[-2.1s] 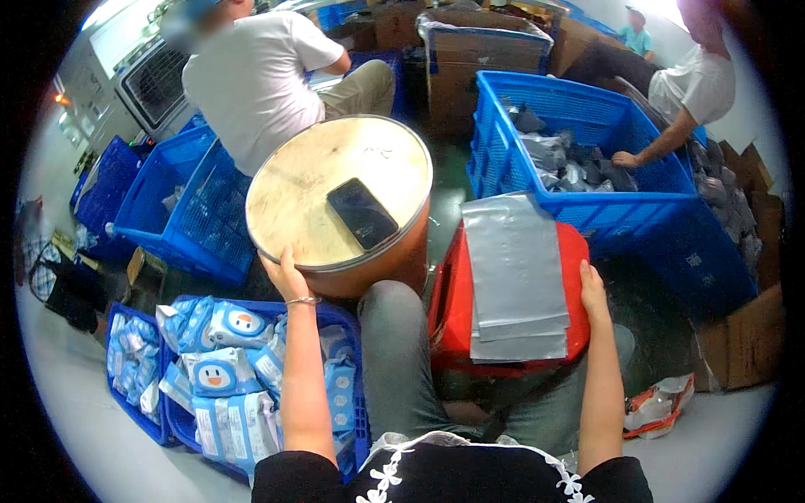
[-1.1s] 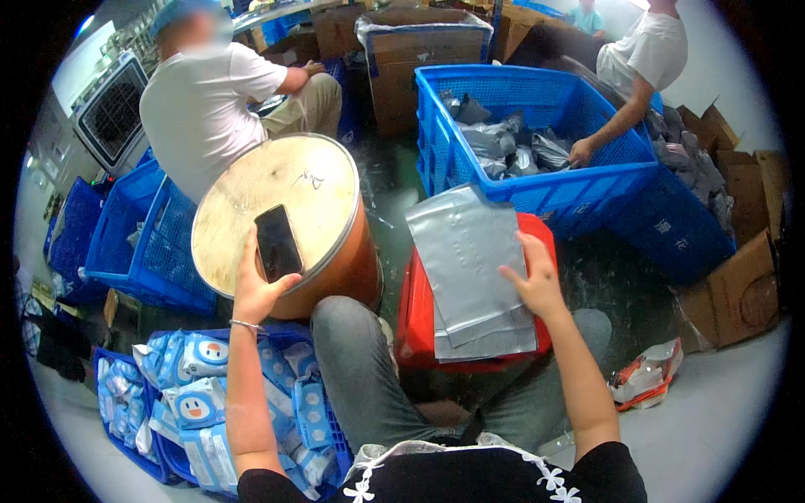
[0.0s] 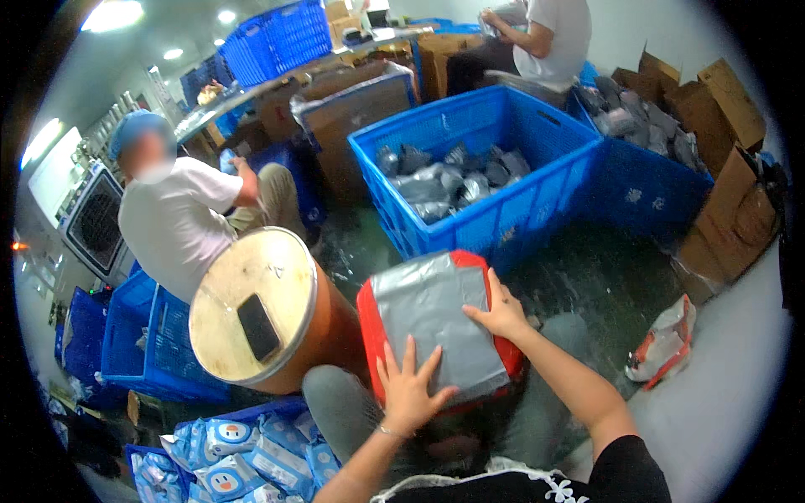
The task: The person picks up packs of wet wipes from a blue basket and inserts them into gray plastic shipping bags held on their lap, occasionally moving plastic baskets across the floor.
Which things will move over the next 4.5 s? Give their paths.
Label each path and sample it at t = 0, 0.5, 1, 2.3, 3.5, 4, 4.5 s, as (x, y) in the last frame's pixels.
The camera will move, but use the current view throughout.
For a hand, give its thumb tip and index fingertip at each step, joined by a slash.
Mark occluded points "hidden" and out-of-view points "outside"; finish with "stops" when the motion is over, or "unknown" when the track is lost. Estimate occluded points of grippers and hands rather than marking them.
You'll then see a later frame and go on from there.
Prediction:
thin stack of light gray shipping bags: (436, 327) (432, 328) (439, 321) (468, 325) (442, 333) (436, 341) (436, 341)
blue and white wet wipes pack: hidden hidden hidden (419, 325) (498, 290) (483, 290) (463, 289)
left hand: (457, 392)/(442, 352) (454, 388)/(434, 353) (326, 412)/(288, 387) (451, 400)/(392, 342) (440, 362)/(439, 327) (402, 141)/(379, 115) (409, 74)/(376, 51)
right hand: (466, 311)/(499, 269) (457, 305)/(481, 264) (470, 281)/(484, 257) (432, 353)/(440, 311) (493, 297)/(499, 235) (485, 302)/(485, 249) (461, 317)/(455, 271)

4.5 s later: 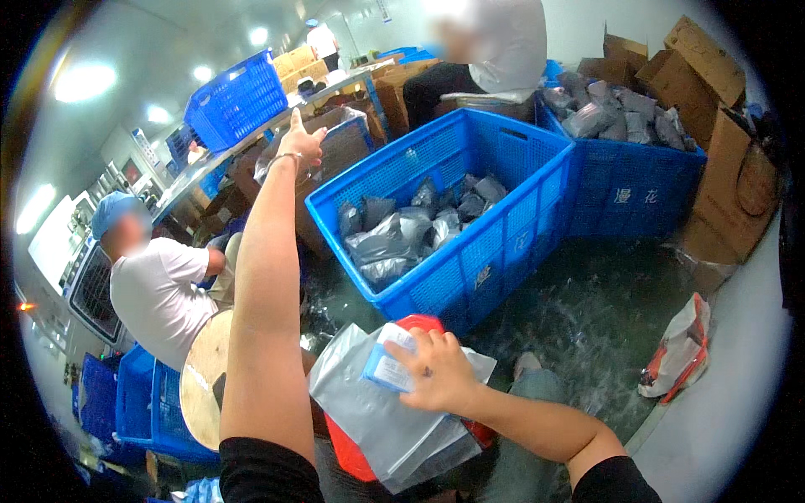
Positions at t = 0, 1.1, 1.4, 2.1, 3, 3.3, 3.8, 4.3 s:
thin stack of light gray shipping bags: (387, 415) (380, 432) (371, 434) (356, 437) (309, 454) (214, 464) stops
blue and white wet wipes pack: (402, 361) (419, 365) stops
thick bundle of gray shipping bags: hidden (88, 183) (88, 183) (484, 110) (156, 477) (156, 495) (325, 386) (321, 433)
left hand: (324, 134)/(291, 116) (381, 396)/(359, 372) (382, 398)/(360, 375) (381, 400)/(358, 377) (388, 403)/(368, 375) (358, 406)/(331, 375) (366, 413)/(365, 372) (364, 464)/(388, 407)
right hand: (406, 389)/(391, 343) (441, 325)/(449, 294) (440, 314)/(450, 288) (543, 109)/(501, 116) (411, 347)/(395, 341) (360, 416)/(364, 358) (372, 395)/(366, 368) (554, 236)/(574, 225)

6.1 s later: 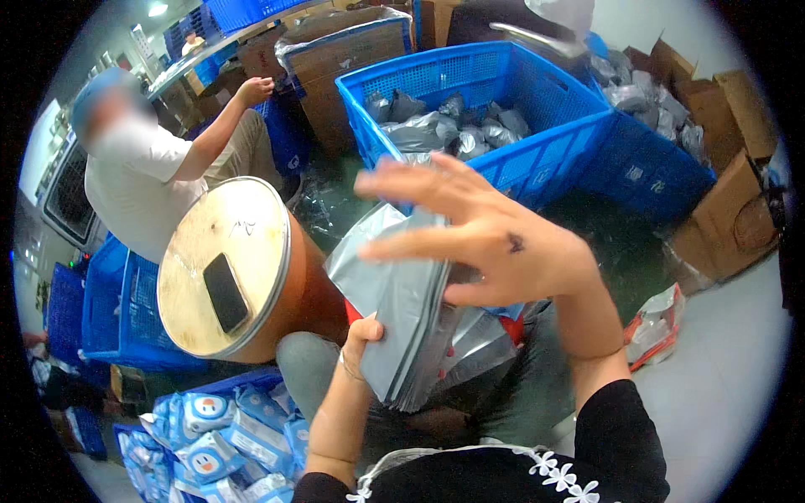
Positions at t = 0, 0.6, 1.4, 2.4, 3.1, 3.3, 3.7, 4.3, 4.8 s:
thick bundle of gray shipping bags: (409, 314) (403, 367) (394, 380) (383, 361) (372, 370) (375, 366) (371, 360) (370, 374) (420, 347)
left hand: (372, 328)/(433, 301) (341, 359)/(391, 336) (393, 400)/(352, 354) (344, 375)/(334, 342) (356, 388)/(305, 354) (371, 386)/(313, 352) (379, 386)/(316, 351) (317, 399)/(295, 357) (332, 387)/(397, 344)
right hand: (443, 281)/(374, 245) (406, 328)/(408, 330) (414, 386)/(413, 371) (433, 343)/(419, 332) (410, 390)/(415, 367) (404, 405)/(408, 369) (405, 389)/(408, 360) (416, 363)/(409, 326) (465, 383)/(447, 311)

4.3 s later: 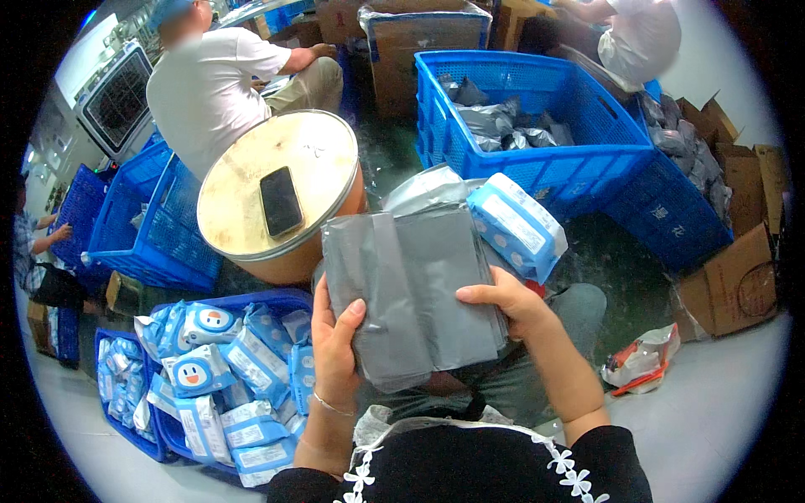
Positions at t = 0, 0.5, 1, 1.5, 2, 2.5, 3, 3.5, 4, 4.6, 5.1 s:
blue and white wet wipes pack: (517, 228) (517, 228) (517, 228) (517, 228) (517, 228) (528, 223) (594, 219) (582, 220) (605, 205) (521, 274) (509, 302)
thick bundle of gray shipping bags: (413, 293) (419, 284) (513, 312) (453, 255) (456, 250) (468, 252) (479, 255) (488, 258) (477, 254) (458, 254) (458, 254)
left hand: (360, 301)/(344, 264) (365, 305)/(430, 285) (471, 382)/(485, 351) (459, 323)/(465, 315) (460, 302)/(465, 247) unknown
right hand: (459, 289)/(451, 265) (534, 258)/(523, 210) (632, 283)/(627, 241) (453, 186)/(439, 161) (448, 189)/(432, 172) (530, 253)/(543, 186) (616, 227)/(588, 211) (605, 222)/(572, 208) (634, 225)/(597, 193) (527, 327)/(544, 264) (503, 321)/(513, 271)

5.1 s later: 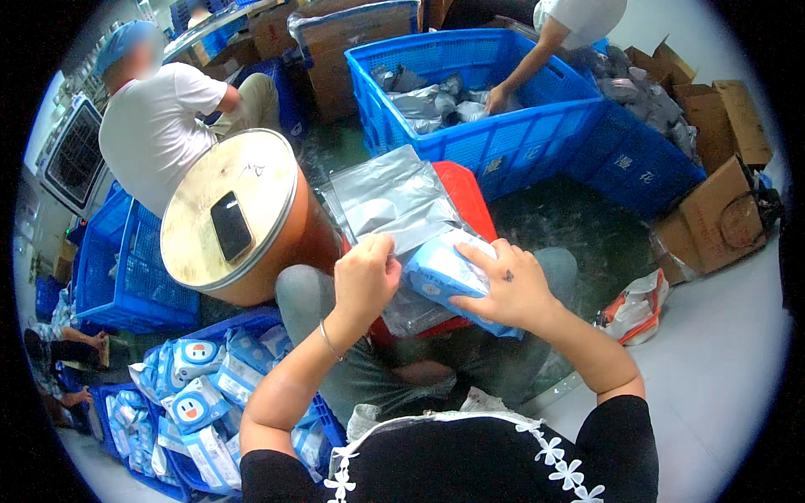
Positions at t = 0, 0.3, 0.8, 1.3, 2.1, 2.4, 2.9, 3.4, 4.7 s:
blue and white wet wipes pack: (463, 282) (464, 292) (479, 279) (480, 254) (464, 265) (461, 268) (453, 286) (464, 277) hidden
single gray shipping bag: (400, 226) (400, 228) (406, 215) (415, 219) (385, 188) (407, 215) (410, 217) (413, 220) (414, 227)
left hand: (391, 256)/(389, 250) (413, 281)/(412, 274) (405, 262)/(404, 248) (436, 264)/(434, 253) (430, 270)/(431, 257) (425, 266)/(451, 271) (439, 288)/(450, 284) (445, 295)/(454, 298) (444, 301)/(457, 303)
right hand: (461, 301)/(462, 249) (461, 300)/(466, 236) (456, 282)/(470, 219) (447, 249)/(464, 186) (426, 254)/(453, 199) (438, 252)/(464, 206) (436, 267)/(466, 216) (485, 314)/(486, 226) (468, 221)/(479, 178)

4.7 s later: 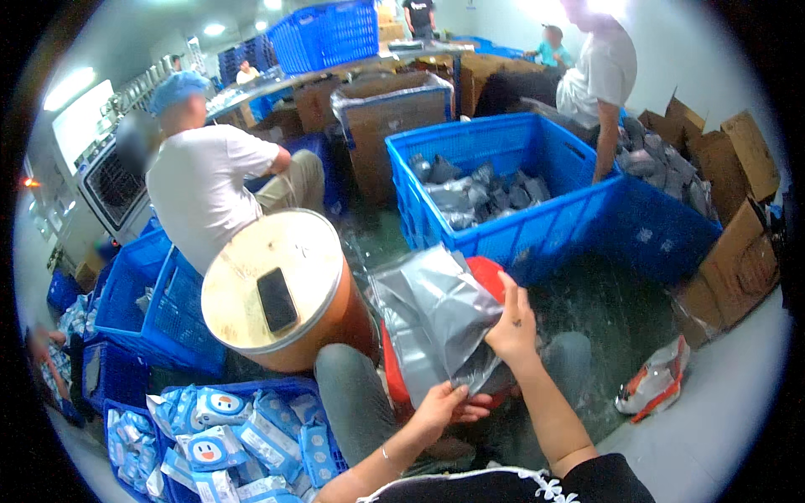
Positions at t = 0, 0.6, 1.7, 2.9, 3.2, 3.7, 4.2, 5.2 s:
thick bundle of gray shipping bags: (421, 337) (421, 337) (421, 337) (421, 337) (421, 337) (421, 337) (449, 326) (425, 333)
single gray shipping bag: (443, 321) (446, 321) (452, 323) (430, 296) (435, 296) (525, 228) (551, 211) hidden
left hand: (466, 386)/(478, 388) (448, 378)/(453, 390) (442, 387)/(450, 393) (417, 323)/(413, 319) (429, 328)/(432, 320) (441, 329)/(438, 328) (454, 354)/(448, 324) (370, 336)/(346, 315)
right hand: (491, 315)/(502, 277) (514, 320)/(520, 317) (665, 292)/(674, 278) (456, 281)/(460, 281) (443, 304)/(453, 256) (558, 242)/(527, 231) (581, 231)/(564, 220) (473, 270)/(473, 262)

